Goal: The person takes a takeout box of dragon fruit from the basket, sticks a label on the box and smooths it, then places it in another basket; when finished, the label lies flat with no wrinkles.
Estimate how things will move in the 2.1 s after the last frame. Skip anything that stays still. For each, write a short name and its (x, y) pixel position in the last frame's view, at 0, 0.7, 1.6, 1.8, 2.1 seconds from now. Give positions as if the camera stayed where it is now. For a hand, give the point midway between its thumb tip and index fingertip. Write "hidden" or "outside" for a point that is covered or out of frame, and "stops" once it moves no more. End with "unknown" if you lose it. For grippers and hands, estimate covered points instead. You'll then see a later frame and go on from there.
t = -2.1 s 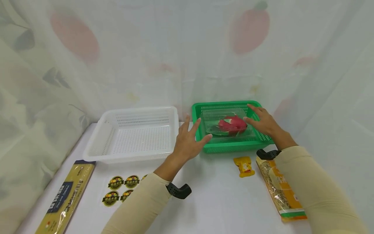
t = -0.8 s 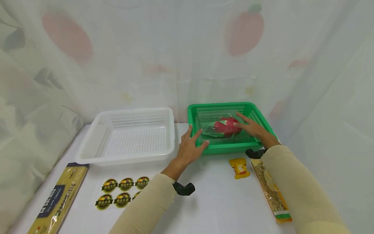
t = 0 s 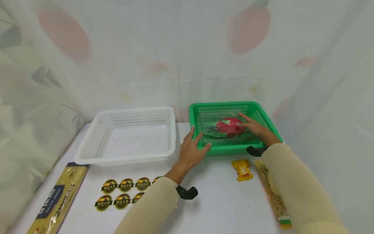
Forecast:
right hand: (234, 119) (235, 119) (238, 116) (241, 116) (248, 115)

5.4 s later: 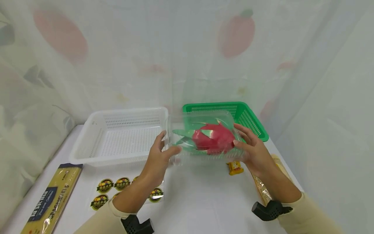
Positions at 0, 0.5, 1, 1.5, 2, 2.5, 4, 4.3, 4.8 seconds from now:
clear takeout box of dragon fruit: (205, 138) (202, 150) (202, 163) (200, 172) (199, 175) (199, 176) (201, 177) stops
left hand: (168, 138) (166, 153) (168, 165) (168, 172) (168, 177) (169, 177) (170, 177) (167, 177) (157, 176)
right hand: (231, 132) (231, 147) (229, 160) (226, 169) (224, 173) stops

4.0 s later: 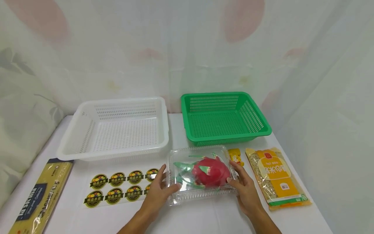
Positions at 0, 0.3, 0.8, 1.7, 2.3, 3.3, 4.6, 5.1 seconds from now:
left hand: (168, 174) (165, 174) (154, 174) (138, 172) (124, 173) (104, 174) (84, 177) (83, 178)

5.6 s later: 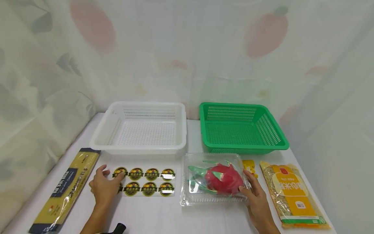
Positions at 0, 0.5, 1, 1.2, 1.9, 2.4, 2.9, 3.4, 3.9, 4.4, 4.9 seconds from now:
right hand: (238, 178) (237, 178) (238, 178) (238, 177) (238, 177) (238, 176) (244, 173) (247, 161) (227, 147) (186, 141) (158, 143)

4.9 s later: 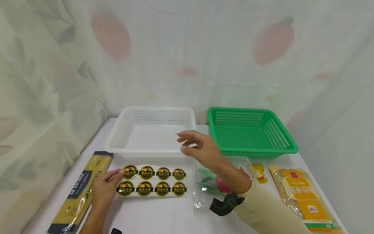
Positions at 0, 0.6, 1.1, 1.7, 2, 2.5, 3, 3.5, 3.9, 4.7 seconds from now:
round black and gold label: (130, 172) (130, 173) (130, 172) (130, 172) (128, 172) (129, 171) (129, 171) (129, 171) (130, 168) (143, 163)
right hand: (175, 143) (149, 150) (133, 155) (129, 159) (127, 161) (125, 164) (125, 165) (125, 164) (126, 160) (138, 155)

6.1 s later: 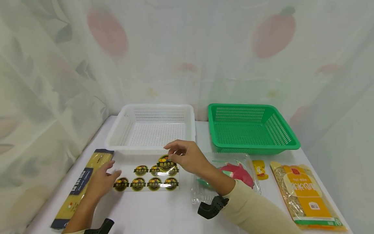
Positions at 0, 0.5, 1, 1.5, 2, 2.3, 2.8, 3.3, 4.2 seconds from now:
round black and gold label: (167, 163) (173, 163) (180, 162) (184, 163) (190, 164) (193, 166) (197, 166) (200, 167) (214, 167)
left hand: (112, 167) (119, 156) (136, 152) (152, 153) (176, 161) (184, 163) (189, 167) (194, 166) (207, 166)
right hand: (162, 153) (169, 153) (177, 152) (182, 153) (187, 154) (190, 155) (192, 156) (199, 163) (212, 162)

